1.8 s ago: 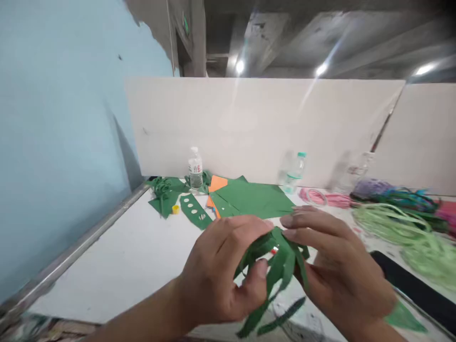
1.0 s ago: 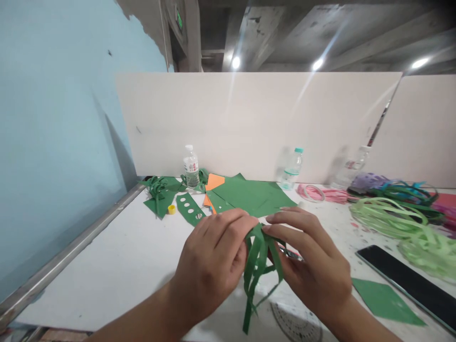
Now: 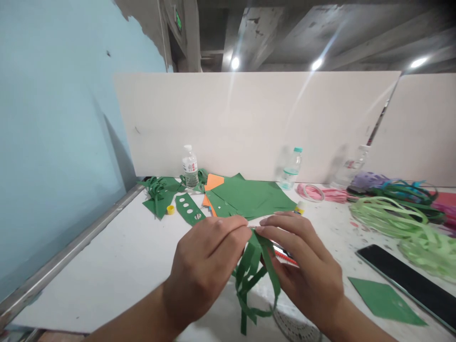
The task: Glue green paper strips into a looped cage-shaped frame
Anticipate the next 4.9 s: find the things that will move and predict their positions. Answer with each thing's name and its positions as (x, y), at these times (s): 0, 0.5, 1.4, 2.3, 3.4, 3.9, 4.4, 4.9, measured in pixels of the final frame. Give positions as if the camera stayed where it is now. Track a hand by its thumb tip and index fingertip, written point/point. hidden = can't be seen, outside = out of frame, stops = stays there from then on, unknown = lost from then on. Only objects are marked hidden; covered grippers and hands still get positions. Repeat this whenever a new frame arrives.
bundle of green paper strips: (254, 268) (254, 266) (265, 258) (308, 309) (243, 271) (269, 286) stops
orange utility knife: (284, 256) (284, 256) (284, 256) (284, 256) (284, 256) (284, 256) (284, 256) (300, 265)
left hand: (238, 237)/(255, 232) (238, 236)/(253, 230) (242, 236)/(248, 233) (224, 209)/(229, 218) (228, 219)/(226, 210) unknown
right hand: (273, 238)/(256, 238) (273, 239)/(256, 240) (271, 224)/(264, 220) (278, 230)/(271, 222) (271, 207)/(268, 211) (321, 179)/(312, 188) (271, 231)/(278, 235) (273, 244)/(281, 245)

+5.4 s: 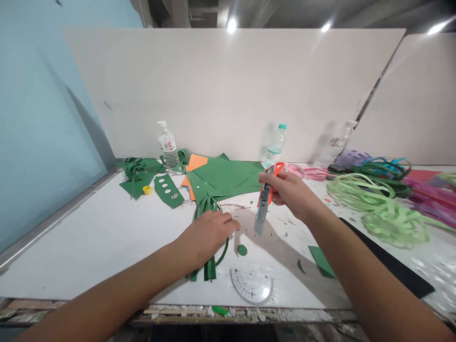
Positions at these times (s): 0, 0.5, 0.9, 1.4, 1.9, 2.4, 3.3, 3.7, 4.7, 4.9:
orange utility knife: (267, 194) (263, 203) (269, 205) (268, 207) (260, 230) (258, 229) (262, 224) stops
small green paper circle: (242, 250) (244, 251) (246, 251) (237, 229) (228, 206) (227, 204) (228, 209) (226, 202) (229, 202) (228, 206)
left hand: (231, 233)/(239, 237) (245, 246)/(245, 243) (245, 253)/(247, 248) (236, 222)/(237, 227) (224, 206)/(227, 210) (229, 204)/(228, 209) (228, 206)/(225, 216) (229, 205)/(223, 213) (227, 204)/(228, 203) (227, 203)/(225, 207)
right hand: (258, 174)/(267, 184) (252, 170)/(253, 190) (253, 169)/(260, 192) (247, 189)/(259, 198) (227, 214)/(238, 216) (227, 213)/(238, 214) (229, 208)/(238, 209) (230, 204)/(233, 203) (229, 206)/(239, 209) (232, 196)/(244, 206)

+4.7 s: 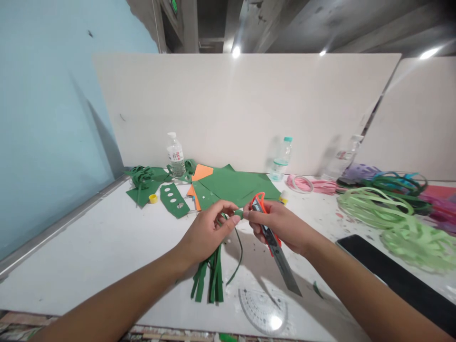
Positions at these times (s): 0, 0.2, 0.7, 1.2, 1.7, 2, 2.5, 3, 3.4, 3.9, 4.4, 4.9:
orange utility knife: (271, 239) (271, 239) (275, 216) (261, 200) (268, 201) (268, 202) (268, 201) (267, 202) (265, 204) (273, 212) (287, 215) (292, 212)
small green paper circle: (239, 213) (237, 217) (252, 269) stops
left hand: (237, 215)/(237, 214) (237, 214)/(234, 218) (254, 264)/(256, 270) (241, 249)/(256, 252) (241, 263)/(257, 270) (241, 255)/(255, 258) (241, 264)/(259, 267) (246, 248)/(245, 249) (227, 222)/(237, 226) (248, 234)/(245, 244) (234, 224)/(243, 225) (235, 234)/(247, 233)
right hand: (239, 217)/(249, 220) (242, 207)/(254, 218) (273, 183)/(269, 197) (270, 174)/(267, 195) (266, 186)/(276, 196) (270, 187)/(281, 194) (269, 186)/(277, 194) (269, 185)/(276, 193) (263, 186)/(264, 197) (257, 210)/(259, 220) (259, 225)/(274, 234) (259, 210)/(266, 231)

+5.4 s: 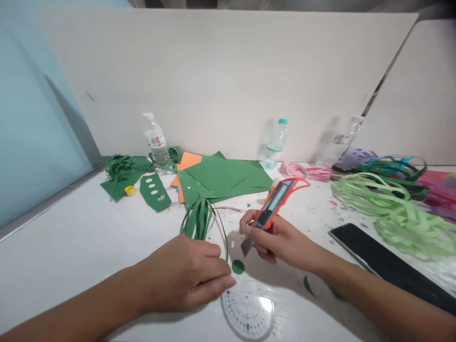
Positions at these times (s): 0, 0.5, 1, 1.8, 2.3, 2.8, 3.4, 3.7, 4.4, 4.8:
orange utility knife: (273, 206) (268, 216) (269, 218) (275, 223) (279, 224) (281, 226) (281, 227) (283, 228) stops
left hand: (231, 278)/(219, 283) (230, 286)/(232, 278) (227, 287)/(233, 274) (225, 278)/(230, 271) (226, 278)/(232, 269) (226, 273)/(230, 267) (225, 273)/(231, 267) (224, 272)/(230, 268) (226, 273)/(231, 266) (228, 275)/(232, 269)
right hand: (239, 226)/(245, 233) (239, 249)/(239, 248) (240, 248)/(239, 254) (242, 250)/(244, 254) (242, 251)/(242, 254) (244, 250)/(247, 257) (246, 253)/(247, 258) stops

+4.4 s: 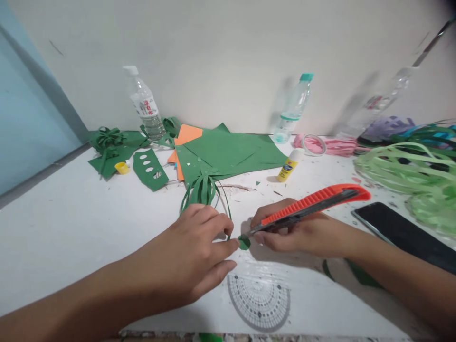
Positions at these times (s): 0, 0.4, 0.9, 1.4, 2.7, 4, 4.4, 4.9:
left hand: (234, 261)/(238, 252) (235, 263)/(240, 255) (233, 261)/(240, 248) (235, 263)/(242, 252) (234, 263)/(244, 250) (235, 264)/(244, 247) (239, 271)/(244, 256) (239, 269)/(245, 249)

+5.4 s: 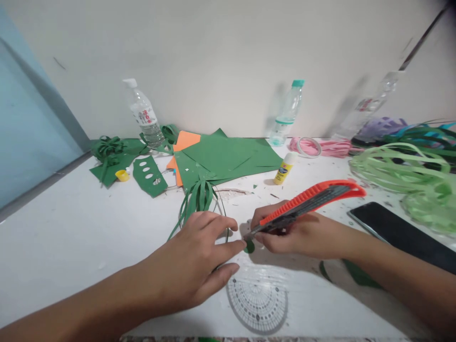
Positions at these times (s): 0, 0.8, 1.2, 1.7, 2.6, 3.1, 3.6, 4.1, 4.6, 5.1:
orange utility knife: (305, 203) (306, 203) (305, 203) (308, 202) (309, 202) (308, 202) (307, 201) (295, 171) (265, 179) (284, 167)
small green paper circle: (249, 246) (249, 245) (250, 246) (251, 246) (251, 247) (252, 247) (252, 248) (251, 249) (254, 253) (259, 257)
left hand: (234, 266)/(246, 252) (235, 268)/(246, 252) (236, 270)/(247, 256) (236, 271)/(246, 253) (237, 274)/(249, 251) (240, 279)/(249, 259) (240, 278)/(250, 258) (223, 229)/(227, 237) (238, 250)/(251, 249) (254, 280)/(260, 257)
right hand: (259, 240)/(256, 242) (262, 240)/(261, 242) (260, 239)/(257, 240) (261, 239)/(263, 241) (261, 241)/(263, 243) (263, 242)/(264, 243) (265, 239)/(264, 243) (272, 201)/(295, 210) (264, 210)/(266, 220) (258, 207)/(258, 209)

